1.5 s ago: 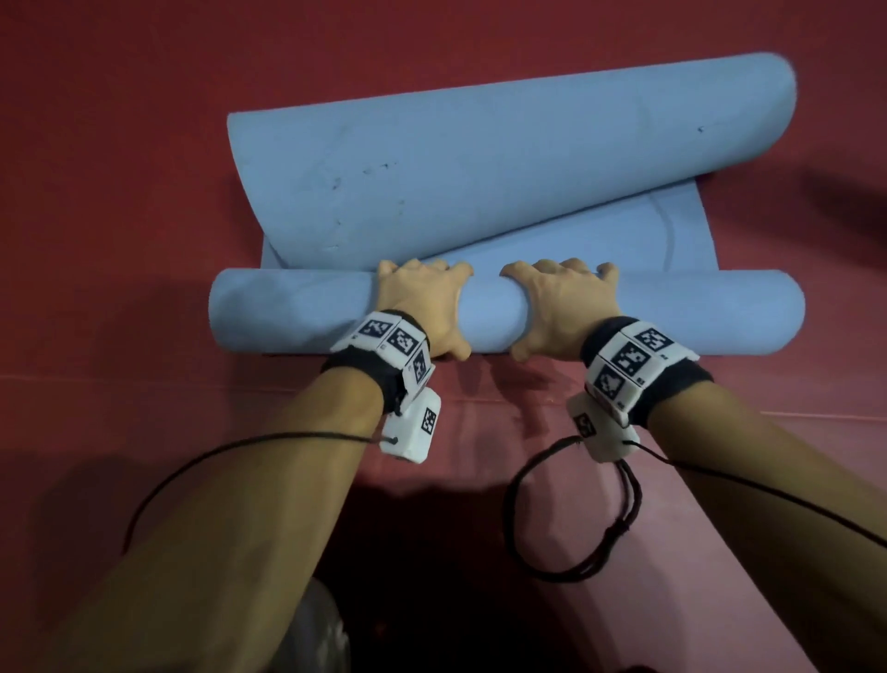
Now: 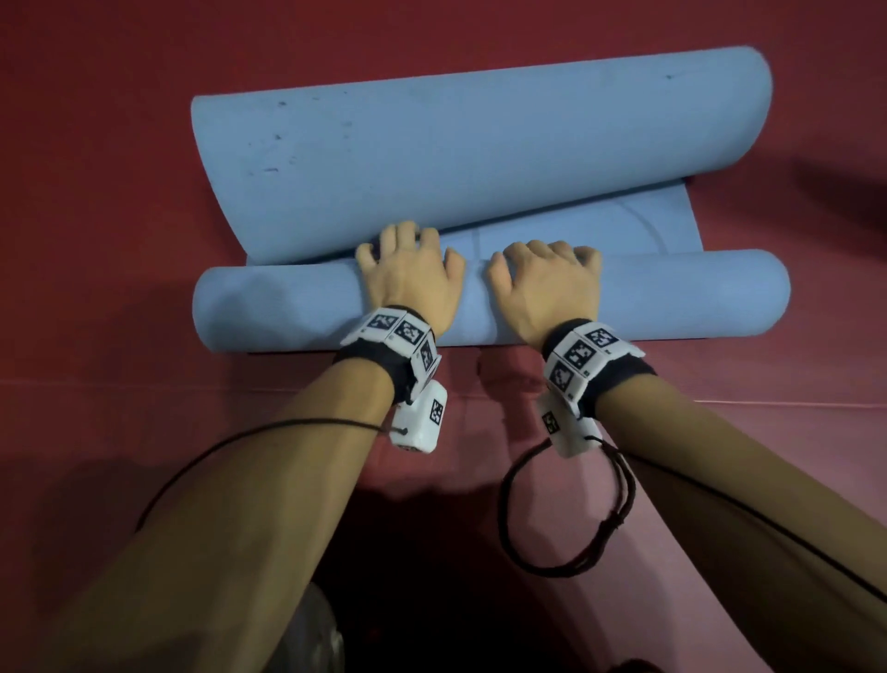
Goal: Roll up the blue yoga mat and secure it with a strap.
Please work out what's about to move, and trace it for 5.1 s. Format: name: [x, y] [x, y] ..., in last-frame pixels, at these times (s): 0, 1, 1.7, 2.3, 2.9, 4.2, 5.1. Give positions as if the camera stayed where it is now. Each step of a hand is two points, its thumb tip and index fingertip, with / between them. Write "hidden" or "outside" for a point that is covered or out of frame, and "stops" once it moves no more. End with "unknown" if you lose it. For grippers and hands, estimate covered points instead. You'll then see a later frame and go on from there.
blue yoga mat: [485, 257] [484, 310] [485, 310] [482, 305] [476, 275] [473, 251] [476, 317]
left hand: [452, 259]/[437, 260] [453, 406]/[463, 319] [440, 310]/[421, 317] [442, 301]/[426, 285] [455, 282]/[440, 284] [462, 230]/[449, 236] [453, 405]/[456, 320]
right hand: [505, 250]/[516, 272] [497, 410]/[492, 331] [501, 320]/[513, 344] [500, 299]/[511, 323] [495, 259]/[507, 286] [489, 255]/[497, 254] [490, 397]/[473, 318]

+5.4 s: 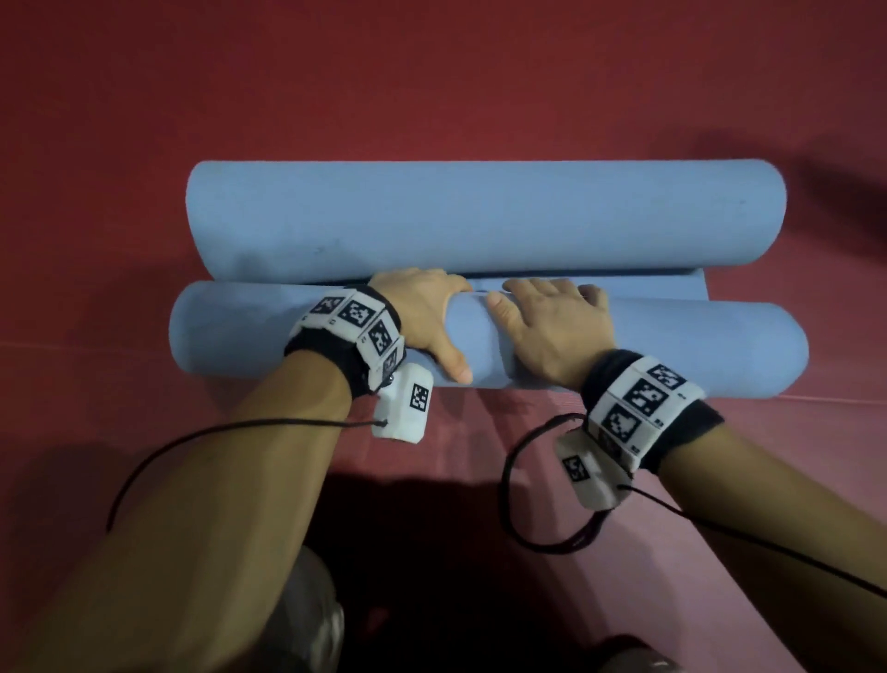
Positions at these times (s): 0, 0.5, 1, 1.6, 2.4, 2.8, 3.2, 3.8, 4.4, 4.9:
blue yoga mat: [482, 305] [485, 289] [478, 271] [476, 251] [484, 233] [484, 278] [480, 307] [483, 277] [482, 258] [480, 229]
left hand: [478, 375]/[470, 306] [447, 271]/[437, 269] [451, 236]/[439, 211] [454, 228]/[441, 244] [458, 312]/[458, 204] [459, 351]/[462, 264] [500, 333]/[464, 303] [451, 227]/[426, 233] [451, 236]/[441, 231] [466, 206]/[445, 186]
right hand: [492, 295]/[505, 297] [502, 265]/[506, 235] [508, 248]/[514, 221] [504, 218]/[508, 213] [495, 315]/[489, 217] [501, 346]/[485, 265] [491, 280]/[497, 283] [515, 241]/[516, 247] [507, 213]/[516, 186] [506, 190]/[509, 166]

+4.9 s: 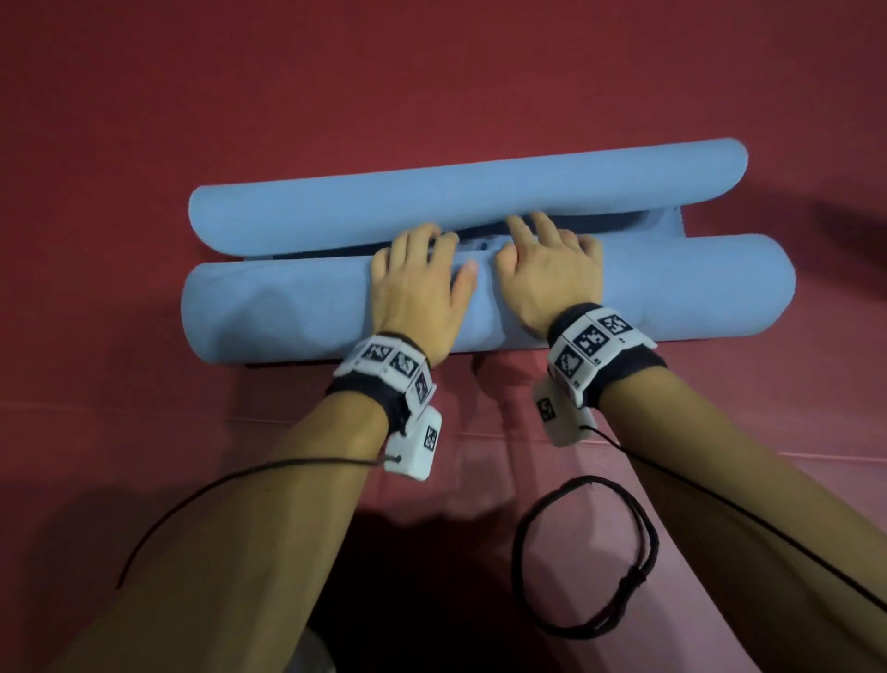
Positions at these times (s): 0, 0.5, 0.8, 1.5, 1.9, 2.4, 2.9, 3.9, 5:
blue yoga mat: [485, 284] [486, 271] [486, 281] [491, 351] [486, 332] [484, 301] [478, 261] [546, 231] outside
left hand: [470, 265]/[449, 243] [464, 340]/[449, 235] [463, 352]/[457, 262] [509, 366]/[470, 319] [445, 291]/[429, 280] [446, 278]/[434, 259] [469, 310]/[444, 218] [527, 289]/[490, 244] unknown
right hand: [511, 246]/[513, 221] [499, 346]/[495, 235] [499, 350]/[495, 266] [502, 324]/[510, 308] [512, 292]/[514, 277] [512, 245]/[517, 271] [510, 205]/[511, 219] [566, 194]/[620, 207] unknown

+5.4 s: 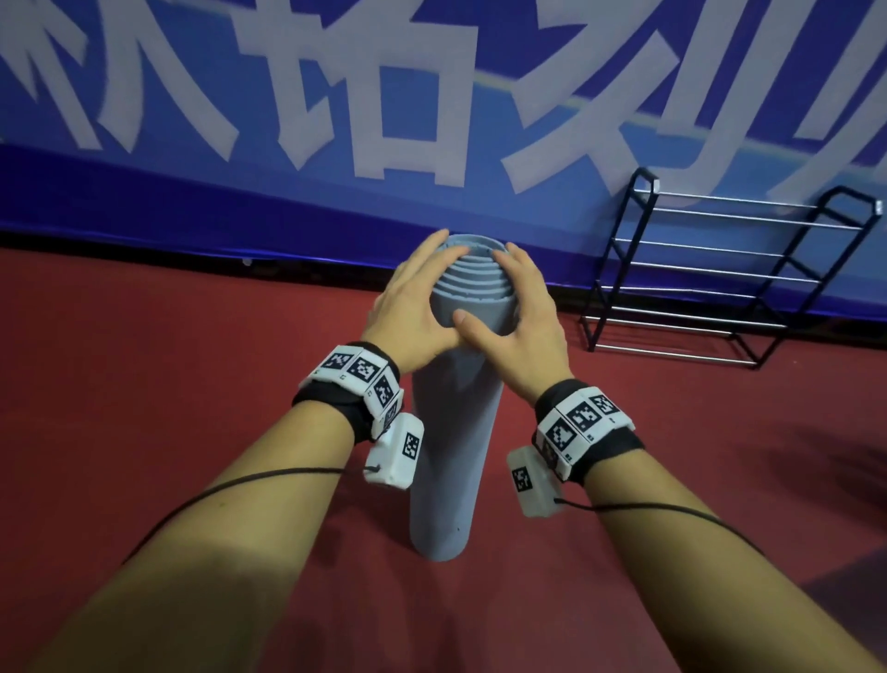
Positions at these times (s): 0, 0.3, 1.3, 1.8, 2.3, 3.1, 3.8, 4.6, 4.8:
blue yoga mat: [457, 395] [468, 382] [484, 422] [495, 409] [495, 409] [495, 409] [495, 409] [495, 409] [496, 394]
black cord loop strap: outside outside outside outside outside [487, 542] [532, 283] [521, 242] [527, 239]
left hand: [470, 325]/[467, 251] [487, 303]/[481, 240] [510, 345]/[487, 273] [473, 503]/[465, 464] outside [475, 504]/[477, 498] [489, 232]/[491, 225] [484, 266]/[485, 256] [518, 315]/[502, 256]
right hand: [460, 315]/[493, 255] [471, 289]/[491, 241] [504, 322]/[544, 277] [501, 505]/[501, 475] outside [519, 520]/[513, 512] [577, 265]/[568, 257] [564, 250]/[564, 248] [570, 256]/[577, 268]

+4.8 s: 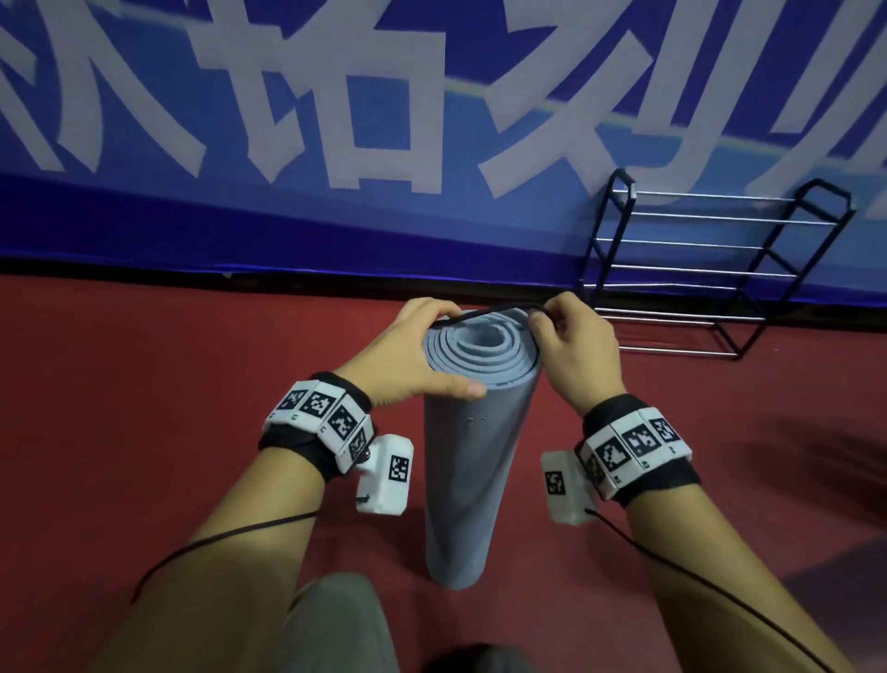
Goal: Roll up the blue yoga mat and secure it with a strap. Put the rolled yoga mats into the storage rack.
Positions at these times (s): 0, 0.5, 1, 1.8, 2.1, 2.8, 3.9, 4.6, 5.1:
blue yoga mat: [471, 444] [466, 443] [470, 454] [470, 454] [470, 454] [464, 452] outside outside outside
black cord loop strap: [488, 312] [475, 355] [471, 388] [468, 497] [473, 494] [473, 494] outside outside outside
lilac rolled yoga mat: [848, 604] [848, 604] [848, 604] [848, 604] [848, 604] [848, 604] [848, 604] outside outside
left hand: [481, 392]/[467, 321] [478, 399]/[445, 312] [428, 401]/[427, 395] [429, 485]/[436, 484] [447, 418]/[433, 375] [487, 406]/[467, 361] unknown
right hand: [535, 314]/[543, 325] [515, 379]/[546, 393] [523, 414]/[526, 416] [502, 498]/[504, 479] [517, 428]/[539, 375] [488, 404]/[489, 347] outside outside outside

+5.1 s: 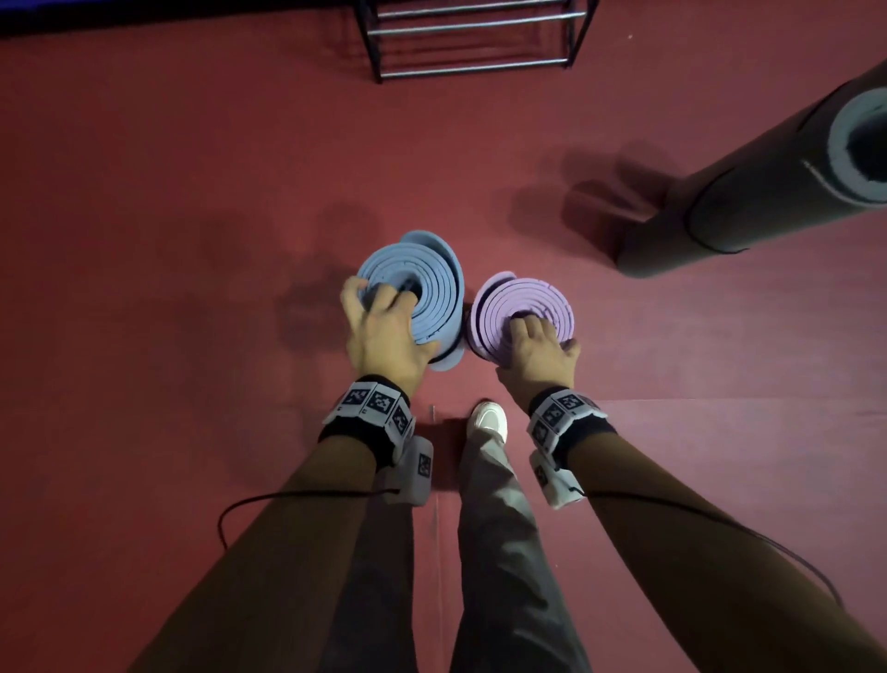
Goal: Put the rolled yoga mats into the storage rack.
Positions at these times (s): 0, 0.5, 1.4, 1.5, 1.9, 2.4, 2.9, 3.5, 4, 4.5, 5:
blue yoga mat: [420, 298] [450, 249] hidden hidden hidden outside outside outside outside outside outside
black cord loop strap: [449, 352] [465, 321] outside outside outside outside outside hidden hidden hidden hidden
lilac rolled yoga mat: [518, 319] [542, 246] hidden hidden hidden outside outside outside outside outside outside
left hand: [436, 346]/[410, 315] [465, 286]/[436, 234] unknown
right hand: [502, 370]/[510, 330] [547, 247]/[569, 196] unknown

